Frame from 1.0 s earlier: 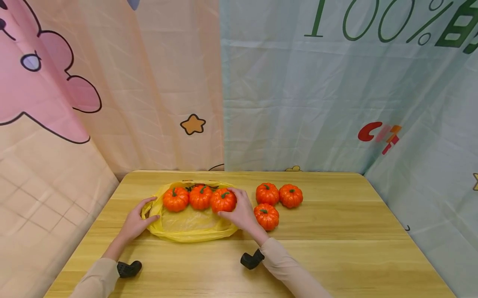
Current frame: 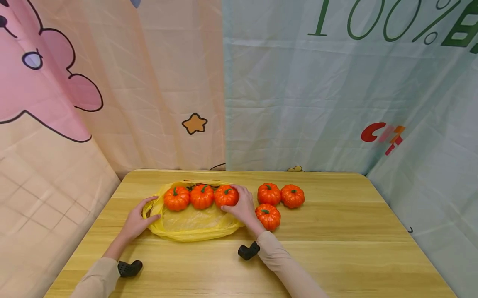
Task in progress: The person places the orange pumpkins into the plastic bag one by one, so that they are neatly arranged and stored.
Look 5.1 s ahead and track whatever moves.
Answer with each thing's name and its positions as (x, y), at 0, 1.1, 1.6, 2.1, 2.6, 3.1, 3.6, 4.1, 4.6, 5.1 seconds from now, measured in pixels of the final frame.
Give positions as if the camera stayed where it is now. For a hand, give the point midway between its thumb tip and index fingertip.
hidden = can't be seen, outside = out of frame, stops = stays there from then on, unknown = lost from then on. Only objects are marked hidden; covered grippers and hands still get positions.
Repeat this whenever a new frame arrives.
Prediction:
right hand: (223, 197) (224, 195) (224, 197) (224, 195) (239, 195) (265, 197) (291, 198) (302, 197) (299, 197) (294, 196)

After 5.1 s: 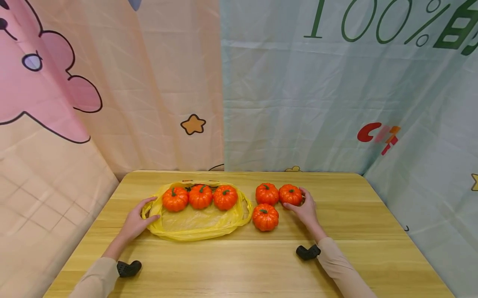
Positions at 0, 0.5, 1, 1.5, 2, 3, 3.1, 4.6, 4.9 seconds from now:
small orange pumpkin: (291, 195) (292, 196) (294, 200) (294, 200) (288, 193) (236, 196) (229, 200) (185, 214) (182, 216)
right hand: (292, 196) (294, 197) (296, 199) (295, 202) (288, 195) (235, 199) (228, 202) (183, 216) (181, 217)

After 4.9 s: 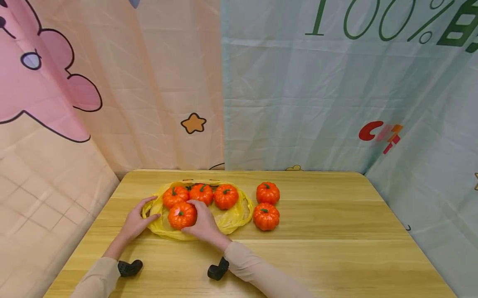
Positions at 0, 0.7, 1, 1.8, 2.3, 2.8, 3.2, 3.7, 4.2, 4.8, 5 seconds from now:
small orange pumpkin: (182, 215) (178, 218) (175, 219) stops
right hand: (181, 216) (176, 219) (174, 221) (175, 222) (183, 216) (194, 212) (208, 207) (229, 204) (250, 203) (262, 212) (263, 214)

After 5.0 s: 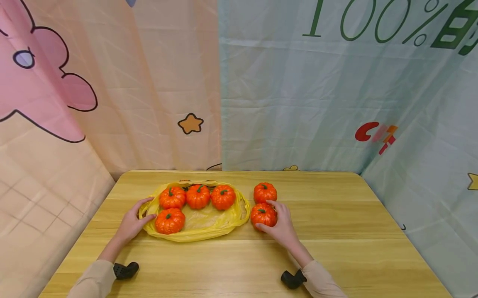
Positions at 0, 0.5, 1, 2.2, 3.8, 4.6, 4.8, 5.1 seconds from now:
small orange pumpkin: (264, 216) (264, 216) (263, 216) (263, 216) (253, 213) (229, 208) (221, 208) (211, 211)
right hand: (260, 214) (261, 216) (261, 216) (262, 217) (250, 212) (225, 209) (218, 209) (208, 211)

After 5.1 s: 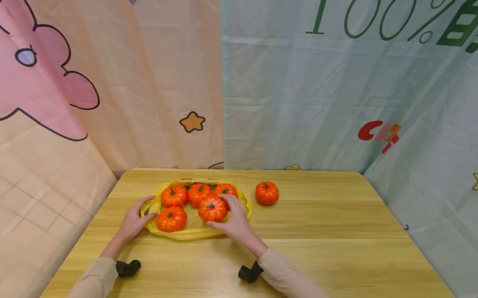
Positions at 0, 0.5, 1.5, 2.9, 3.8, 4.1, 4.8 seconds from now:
small orange pumpkin: (213, 209) (203, 212) (200, 216) stops
right hand: (210, 210) (198, 212) (195, 216) (195, 218) (219, 213) (237, 210) (266, 204)

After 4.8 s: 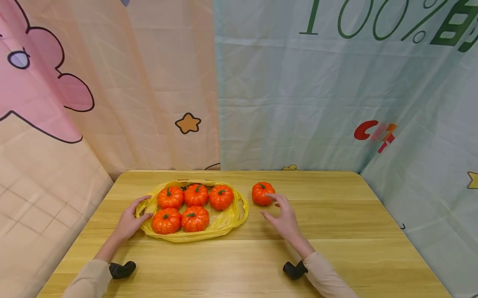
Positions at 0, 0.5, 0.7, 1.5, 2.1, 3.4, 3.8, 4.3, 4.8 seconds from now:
small orange pumpkin: (263, 194) (263, 194) (263, 194) (262, 194) (262, 193) (260, 196) (250, 198) (231, 205) (222, 212)
right hand: (262, 205) (266, 195) (265, 193) (261, 193) (261, 193) (259, 195) (248, 199) (229, 206) (221, 214)

